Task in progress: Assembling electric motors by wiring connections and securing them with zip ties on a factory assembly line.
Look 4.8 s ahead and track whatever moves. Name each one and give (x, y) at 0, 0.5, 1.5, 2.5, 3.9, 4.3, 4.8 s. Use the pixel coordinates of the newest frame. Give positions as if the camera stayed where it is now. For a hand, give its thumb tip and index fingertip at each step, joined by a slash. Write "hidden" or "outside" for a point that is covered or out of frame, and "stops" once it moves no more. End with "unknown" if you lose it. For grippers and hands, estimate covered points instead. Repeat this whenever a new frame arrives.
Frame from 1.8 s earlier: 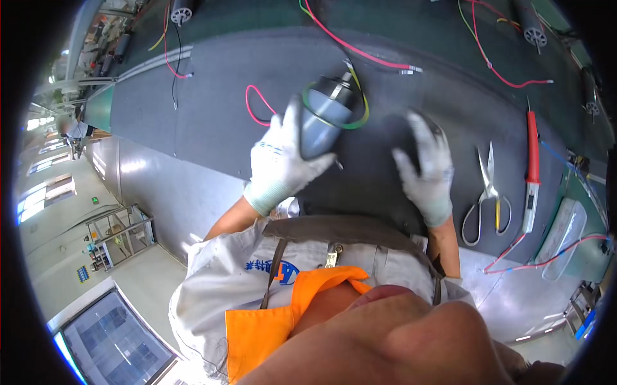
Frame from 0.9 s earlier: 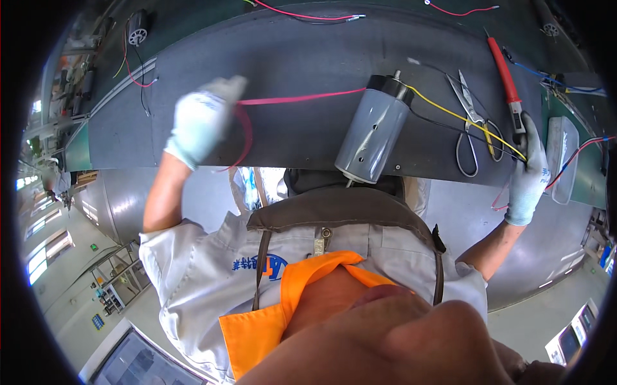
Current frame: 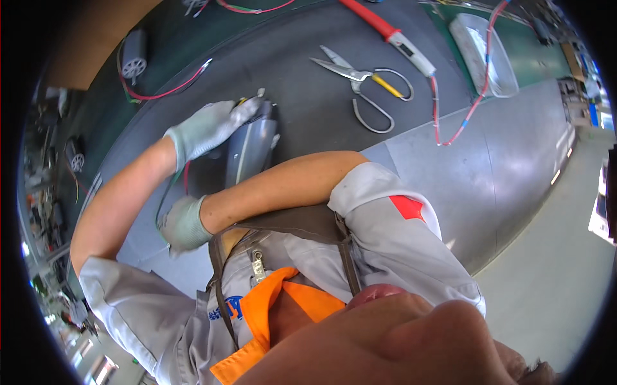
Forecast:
grey cylindrical motor with wires: (251, 146) (250, 151) (232, 163) (235, 171) (244, 160) (244, 170) (252, 175)
white zip tie: hidden hidden hidden (210, 118) (257, 90) (263, 122) (272, 90)
left hand: (254, 107)/(239, 120) (230, 110)/(231, 119) (211, 133)/(200, 166) (215, 129)/(219, 128) (247, 123)/(243, 118) (253, 137)/(247, 130) (258, 147)/(252, 131)
right hand: (186, 250)/(183, 234) (511, 62)/(505, 57) (533, 25)/(529, 16) (234, 119)/(223, 95) (272, 64)/(272, 62) (268, 93)/(266, 100) (278, 57)/(278, 51)

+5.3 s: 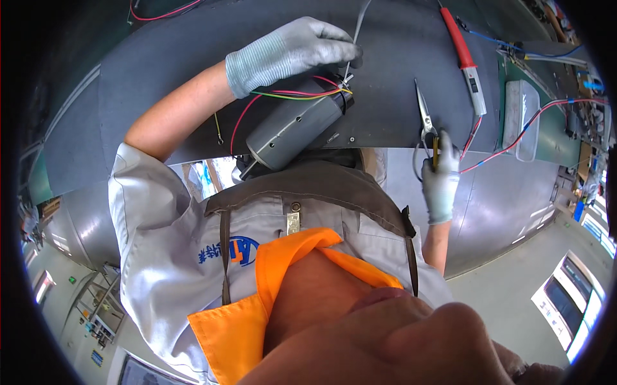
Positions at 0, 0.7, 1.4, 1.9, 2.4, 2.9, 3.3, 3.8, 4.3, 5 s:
grey cylindrical motor with wires: (297, 128) (297, 128) outside outside stops
scissors with yellow grip: (427, 129) (391, 109) (434, 93) stops
red and white test probe: (466, 61) (466, 61) (466, 61) (466, 61) (466, 61) (466, 61) (465, 60) (414, 17) (479, 54) (480, 56)
blue test cable with clip: (494, 39) (494, 39) (494, 39) (510, 47) (482, 132) (471, 112) (434, 73) (451, 70) (463, 73) (508, 51)
white zip tie: (356, 34) (283, 75) hidden hidden hidden hidden hidden hidden hidden hidden
left hand: (352, 54)/(348, 60) (277, 48)/(301, 52) outside (334, 58)/(342, 61) (384, 27)/(390, 37) (398, 40)/(403, 47) (361, 24)/(370, 31) (362, 15)/(378, 22) (383, 27)/(398, 43) outside
right hand: (432, 160)/(444, 131) (383, 138)/(400, 106) (384, 3)/outside (512, 54)/(508, 46) (412, 96)/(411, 69) (418, 81)/(414, 46) (458, 82)/(472, 61) (433, 33)/(431, 19) (452, 95)/(465, 63) outside

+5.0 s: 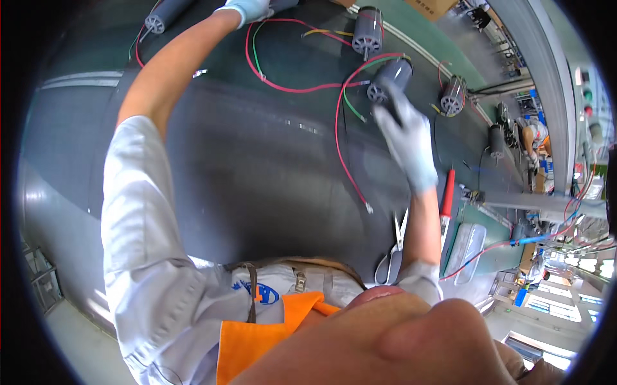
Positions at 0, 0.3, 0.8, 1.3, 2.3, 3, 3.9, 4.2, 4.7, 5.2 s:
grey cylindrical motor with wires: (278, 5) (266, 6) (186, 153) (151, 147) stops
grey cylindrical motor with wires: (367, 30) (373, 30) (338, 86) (288, 195) (292, 208) (289, 194) (293, 182) (269, 159) (258, 210) (268, 224)
blue test cable with clip: (460, 216) (475, 206) stops
left hand: (276, 14)/outside (271, 15)/(262, 1) (186, 190)/(159, 137) (312, 191)/(312, 156) (308, 195)/(309, 175) (283, 266)/(271, 219) (349, 194)/(314, 188) (305, 160)/(294, 156) (301, 194)/(293, 188) (318, 226)/(316, 209)
right hand: (379, 115)/(387, 88) (361, 45)/(384, 29) (325, 126)/(334, 94) (318, 263)/(322, 243) (329, 279)/(335, 247) (317, 272)/(328, 238) (192, 285)/(189, 272) (292, 298)/(273, 268) (467, 234)/(468, 229) (482, 239)/(483, 237)

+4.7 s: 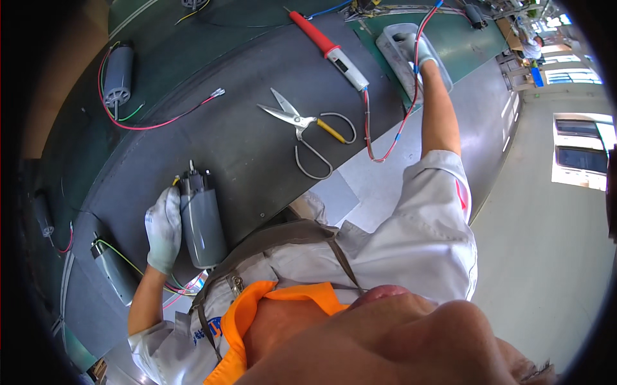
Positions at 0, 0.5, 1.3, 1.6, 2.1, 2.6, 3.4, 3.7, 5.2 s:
grey cylindrical motor with wires: (202, 221) (207, 223) (196, 244) (193, 249) (202, 237) (211, 245) (217, 241) (223, 242) (223, 241)
white zip tie: hidden hidden (189, 219) (190, 219) (176, 197) (182, 190) (205, 183) (218, 177) (216, 160)
left hand: (171, 196)/(173, 194) (194, 203)/(192, 190) (176, 215)/(169, 236) (172, 218)/(172, 242) (172, 201)/(181, 209) (186, 200)/(191, 195) (203, 195)/(204, 186) (209, 186)/(210, 174) (213, 197)/(209, 191)
right hand: (395, 40)/(392, 34) (409, 28)/(409, 26) (206, 187)/(191, 173) (204, 216)/(189, 183) (215, 232)/(186, 233) (210, 216)/(197, 209) (207, 187)/(194, 160) (219, 178)/(213, 162) (221, 139)/(210, 147)

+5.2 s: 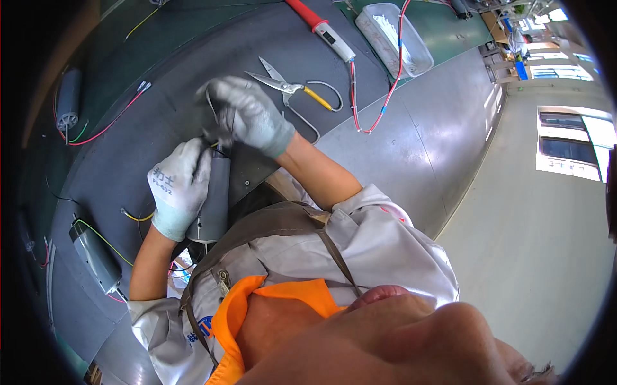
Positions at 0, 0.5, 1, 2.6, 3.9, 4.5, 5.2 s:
grey cylindrical motor with wires: (212, 197) (218, 196) (224, 200) (80, 88) stops
scissors with yellow grip: (288, 89) (288, 89) (291, 105) (294, 101) (289, 89) stops
blue test cable with clip: outside outside outside outside outside (160, 134) (144, 112)
white zip tie: (212, 111) (208, 134) (246, 111) hidden hidden hidden hidden
left hand: (204, 152)/(200, 144) (214, 177)/(214, 161) (233, 140)/(230, 129) (154, 299)/(167, 275) (178, 169)/(197, 160) (138, 130)/(154, 117) (144, 139)/(158, 117)
right hand: (220, 88)/(207, 98) (177, 91)/(179, 103) (310, 137)/(300, 111) (301, 113)/(297, 89) outside (174, 117)/(182, 104) (259, 71)/(250, 36)

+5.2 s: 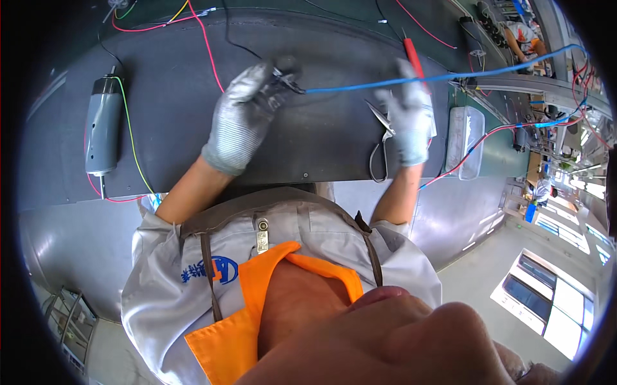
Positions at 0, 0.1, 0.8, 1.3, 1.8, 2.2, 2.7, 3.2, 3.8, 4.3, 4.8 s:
grey cylindrical motor with wires: hidden hidden outside outside outside outside (241, 12) (241, 131) (255, 142) (284, 136) (269, 136)
red and white test probe: (415, 64) (426, 91) outside (428, 90) stops
blue test cable with clip: (357, 88) (358, 92) (362, 100) (362, 99) (474, 102) stops
left hand: (254, 68)/(281, 62) (252, 65)/(278, 58) (251, 72)/(274, 63) (250, 64)/(275, 66) (154, 85)/(132, 61) (245, 101)/(247, 75) (218, 81)/(212, 53) (247, 95)/(239, 59) (248, 125)/(238, 97) (261, 115)/(258, 95) (291, 129)/(270, 98)
right hand: (376, 100)/(394, 69) (418, 105)/(433, 88) (322, 10)/(323, 1) (397, 118)/(413, 83) (348, 36)/(354, 21) outside (275, 70)/(278, 25) (296, 120)/(283, 76) (438, 84)/(439, 48) (254, 200)/(254, 178) (110, 200)/(121, 190)

